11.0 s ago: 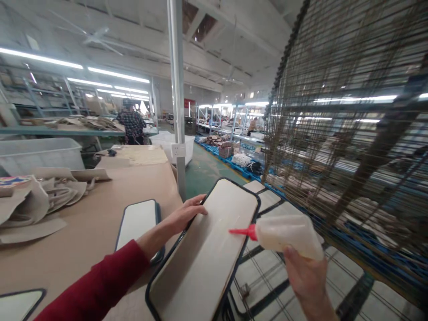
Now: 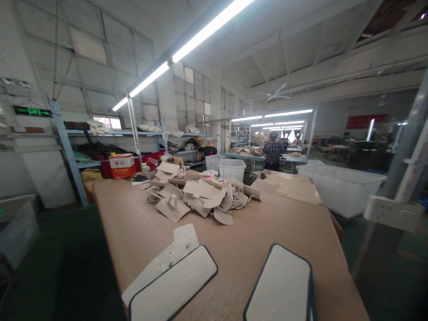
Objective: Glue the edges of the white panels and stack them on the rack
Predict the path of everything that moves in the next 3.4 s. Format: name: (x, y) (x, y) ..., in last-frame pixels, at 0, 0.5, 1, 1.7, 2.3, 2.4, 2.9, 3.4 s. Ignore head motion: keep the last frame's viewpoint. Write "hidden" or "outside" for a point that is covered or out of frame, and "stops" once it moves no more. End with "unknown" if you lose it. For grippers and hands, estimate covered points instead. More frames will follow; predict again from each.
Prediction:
red nozzle cap: hidden hidden outside outside outside outside outside (325, 264)

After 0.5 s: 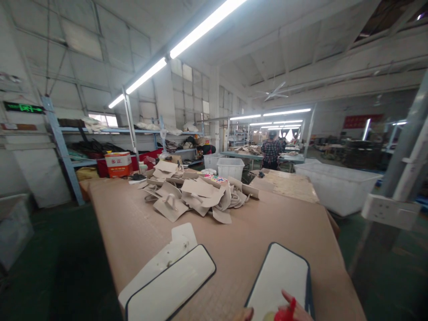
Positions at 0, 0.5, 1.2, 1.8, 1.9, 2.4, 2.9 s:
red nozzle cap: hidden outside outside outside outside outside (325, 264)

